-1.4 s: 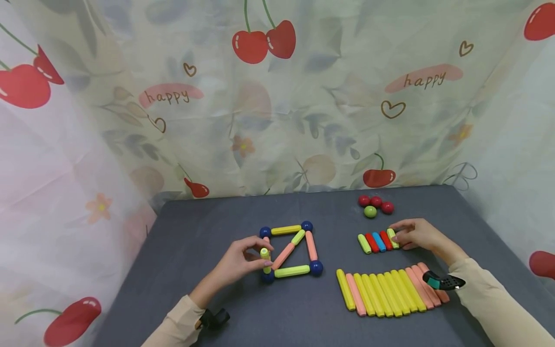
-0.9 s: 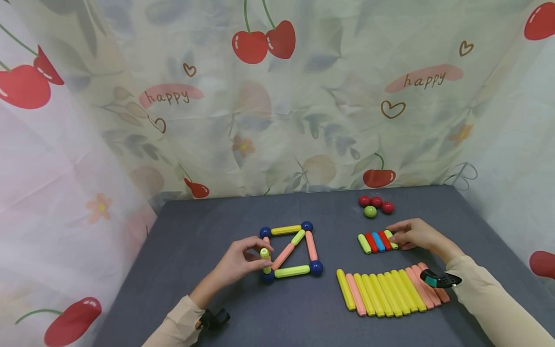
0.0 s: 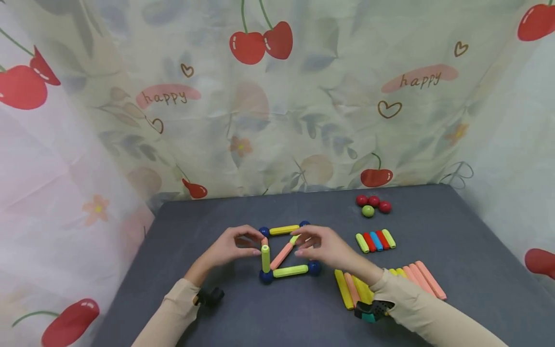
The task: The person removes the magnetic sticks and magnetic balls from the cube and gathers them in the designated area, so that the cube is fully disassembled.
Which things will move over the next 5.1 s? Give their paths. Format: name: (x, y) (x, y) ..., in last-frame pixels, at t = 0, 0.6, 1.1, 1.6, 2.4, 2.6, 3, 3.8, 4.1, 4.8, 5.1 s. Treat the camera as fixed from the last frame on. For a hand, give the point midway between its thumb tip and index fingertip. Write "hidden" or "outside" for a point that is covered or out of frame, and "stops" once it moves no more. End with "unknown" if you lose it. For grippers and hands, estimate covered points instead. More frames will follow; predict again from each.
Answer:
long lime-green magnetic stick: (265, 258) (265, 257) (264, 259) (284, 260) (333, 276) (333, 280) (335, 284) (336, 292) stops
left hand: (262, 242) (267, 232) stops
right hand: (293, 240) (263, 254) (260, 256) (279, 258) (324, 257) (323, 261) (323, 266) (322, 264) (310, 262) stops

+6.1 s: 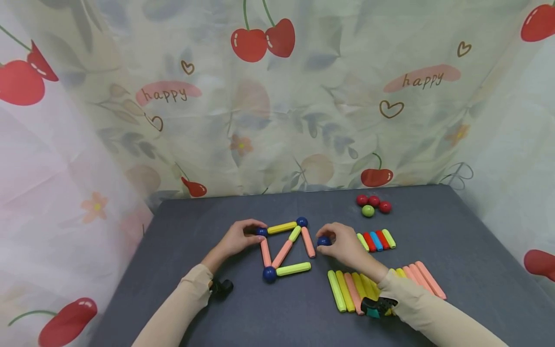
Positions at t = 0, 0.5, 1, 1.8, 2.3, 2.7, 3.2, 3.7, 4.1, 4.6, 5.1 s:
magnetic stick-and-ball structure: (283, 239) (283, 238) (283, 238) (282, 238) (282, 238) (282, 238) (277, 237) (274, 238) (271, 240) (268, 238) (265, 237)
blue magnetic ball: (323, 242) (356, 205) (358, 205) (361, 208) stops
long lime-green magnetic stick: (293, 269) (293, 269) (293, 269) (293, 269) (291, 271) (289, 273) (293, 271) (321, 251) (323, 264) (326, 279) (328, 290)
blue magnetic ball: (270, 275) (270, 275) (270, 275) (270, 275) (270, 275) (270, 275) (276, 275) (282, 277) (284, 276) (287, 268) (294, 262)
long pink magnetic stick: (308, 242) (308, 242) (308, 242) (308, 242) (308, 242) (308, 242) (303, 234) (298, 230) (296, 231) (291, 224) (285, 220)
left hand: (266, 230) (267, 230) (267, 230) (266, 231) (266, 231) (266, 231) (262, 232) (259, 239) (257, 242) stops
right hand: (316, 240) (350, 204) (350, 204) (341, 207) (284, 266) (279, 270) (284, 268) (307, 240) (316, 246) (317, 260) (318, 268)

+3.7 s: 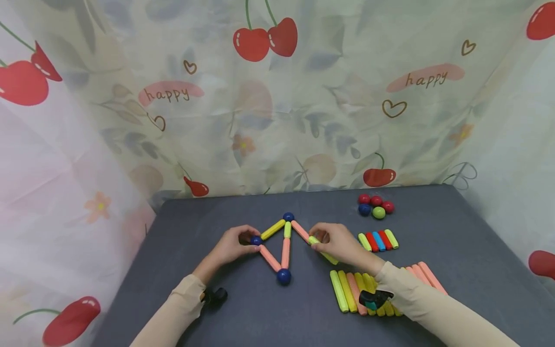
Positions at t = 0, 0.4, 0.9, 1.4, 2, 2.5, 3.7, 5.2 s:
long lime-green magnetic stick: (323, 251) (325, 264) (328, 279) (330, 290) stops
blue magnetic ball: (284, 277) (286, 276) (289, 268) (296, 262) (303, 257) (305, 254) (319, 241) (354, 200)
long pink magnetic stick: (270, 257) (270, 260) (271, 256) (274, 255) (280, 255) (282, 256) (287, 257) (287, 257)
long pink magnetic stick: (285, 254) (284, 253) (284, 246) (285, 244) stops
long pink magnetic stick: (300, 230) (298, 231) (293, 224) (287, 220) stops
left hand: (261, 239) (259, 241) (256, 241) (257, 244) (261, 248) (264, 249) stops
right hand: (309, 240) (318, 246) (319, 260) (320, 268) (304, 253) (299, 252) (312, 238) (349, 198)

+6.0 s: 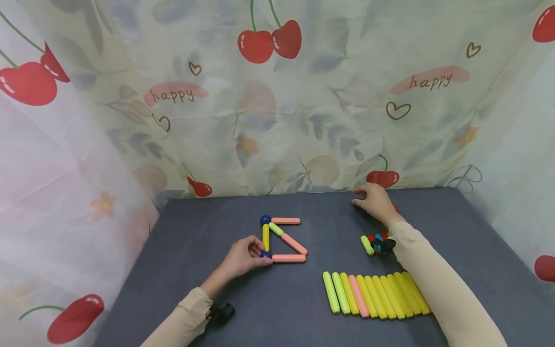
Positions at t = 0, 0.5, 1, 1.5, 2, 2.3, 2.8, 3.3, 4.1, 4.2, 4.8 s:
long pink magnetic stick: (289, 258) (289, 258) (283, 261) (283, 261) (286, 261) (298, 264) (314, 275) (322, 284) (325, 294) stops
right hand: (349, 196) (308, 221) (277, 258) (277, 257) (278, 255) (288, 250) (307, 256) (314, 264) (316, 273) (316, 273) (307, 237)

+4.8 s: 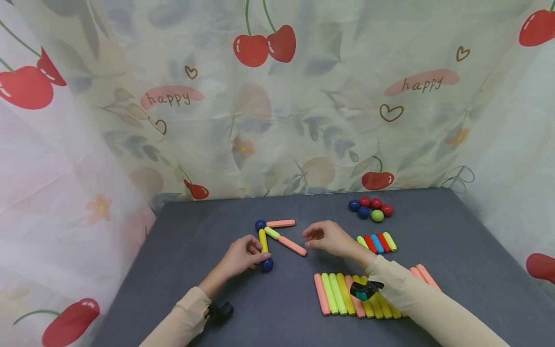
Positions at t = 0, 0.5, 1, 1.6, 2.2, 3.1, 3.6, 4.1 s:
long pink magnetic stick: (293, 246) (293, 246) (293, 246) (293, 246) (292, 246) (298, 249) (303, 267) (310, 281)
left hand: (266, 249) (263, 235) stops
right hand: (303, 238) (278, 218) (268, 221) (276, 219) (277, 237) (285, 236) (293, 250) (300, 261)

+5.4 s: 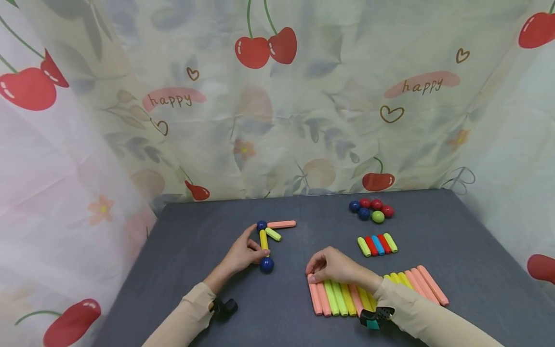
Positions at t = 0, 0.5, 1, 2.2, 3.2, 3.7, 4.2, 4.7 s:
long pink magnetic stick: (282, 225) (282, 225) (274, 224) (289, 231) (303, 281) (307, 293) stops
right hand: (307, 273) (290, 235) (269, 222) (281, 219) (297, 263) (300, 274) stops

